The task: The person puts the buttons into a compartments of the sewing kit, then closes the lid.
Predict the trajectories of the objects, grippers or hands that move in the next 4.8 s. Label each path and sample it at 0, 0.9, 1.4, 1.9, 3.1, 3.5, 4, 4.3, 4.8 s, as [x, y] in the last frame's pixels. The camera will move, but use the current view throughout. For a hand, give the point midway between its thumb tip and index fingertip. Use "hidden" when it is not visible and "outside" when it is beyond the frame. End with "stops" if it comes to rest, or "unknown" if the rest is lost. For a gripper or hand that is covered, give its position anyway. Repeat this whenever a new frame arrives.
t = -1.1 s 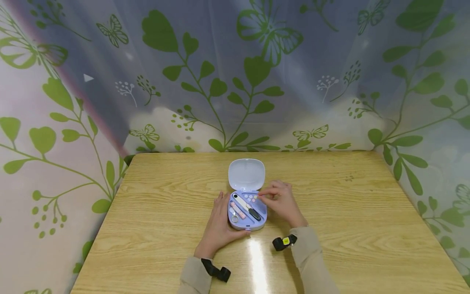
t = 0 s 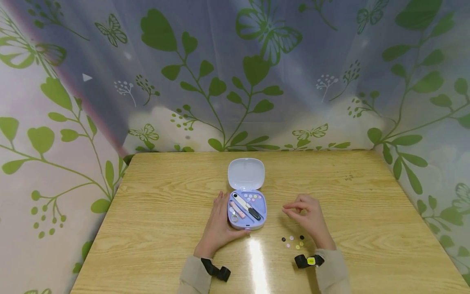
small white button: [292, 238] [292, 238] [292, 238] [290, 236] [291, 231] [291, 229] [291, 223] [287, 217] [279, 208]
right hand: [283, 207] [288, 226] [288, 232] [288, 231] [289, 228] [289, 226] [289, 221] [286, 216] [278, 206]

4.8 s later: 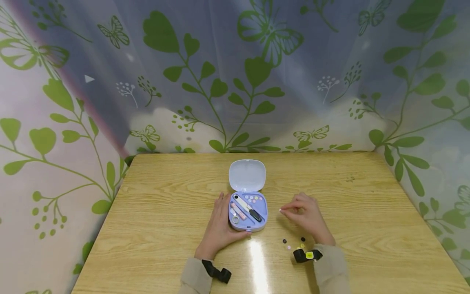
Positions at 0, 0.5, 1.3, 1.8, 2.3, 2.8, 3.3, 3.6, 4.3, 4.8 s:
small white button: [281, 210] [272, 202] [262, 200] stops
right hand: [279, 208] [272, 201] [260, 198] [258, 199] [257, 199] [257, 199] [261, 197] [267, 199] [281, 213] [284, 223]

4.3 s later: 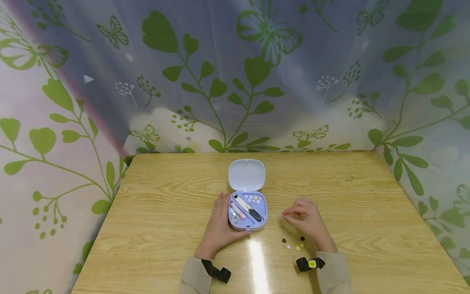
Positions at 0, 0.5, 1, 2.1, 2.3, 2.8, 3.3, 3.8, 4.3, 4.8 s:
small black button: [284, 240] [284, 240] [284, 240] [283, 238] [283, 238] [283, 236] [284, 233] [280, 225] [274, 215] [268, 206]
right hand: [281, 213] [284, 223] [283, 233] [282, 234] [282, 234] [282, 233] [283, 230] [279, 222] [274, 212] [268, 204]

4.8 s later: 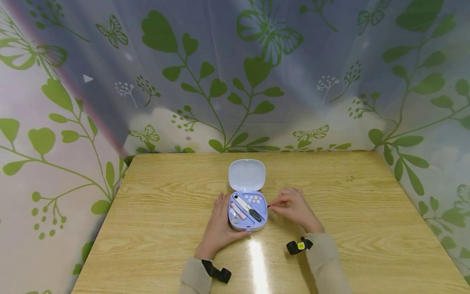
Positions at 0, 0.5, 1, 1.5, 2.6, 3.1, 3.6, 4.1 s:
right hand: [268, 205] [262, 200] [261, 200] [261, 200] [266, 193] [281, 199] [296, 214] [300, 229]

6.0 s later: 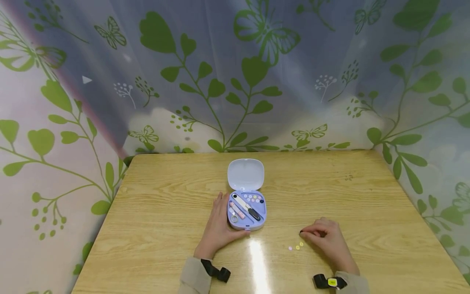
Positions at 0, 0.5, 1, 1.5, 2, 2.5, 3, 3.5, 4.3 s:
small black button: [301, 232] [298, 219] [283, 209] [266, 203] [256, 203] stops
right hand: [298, 228] [296, 218] [282, 208] [266, 202] [256, 201] [254, 202] [254, 201] [262, 197] [282, 206]

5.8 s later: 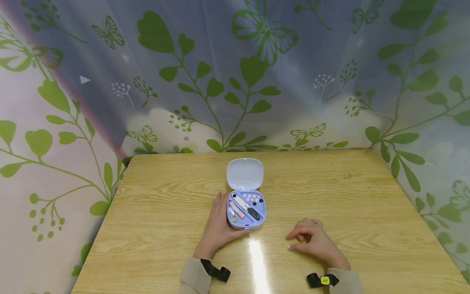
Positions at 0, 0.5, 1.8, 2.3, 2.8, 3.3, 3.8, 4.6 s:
small pink button: [289, 247] [288, 245] [287, 242] [287, 240] [287, 235] [283, 225] [276, 214] [261, 200]
right hand: [286, 238] [286, 238] [286, 236] [286, 235] [285, 231] [282, 222] [276, 211] [261, 201]

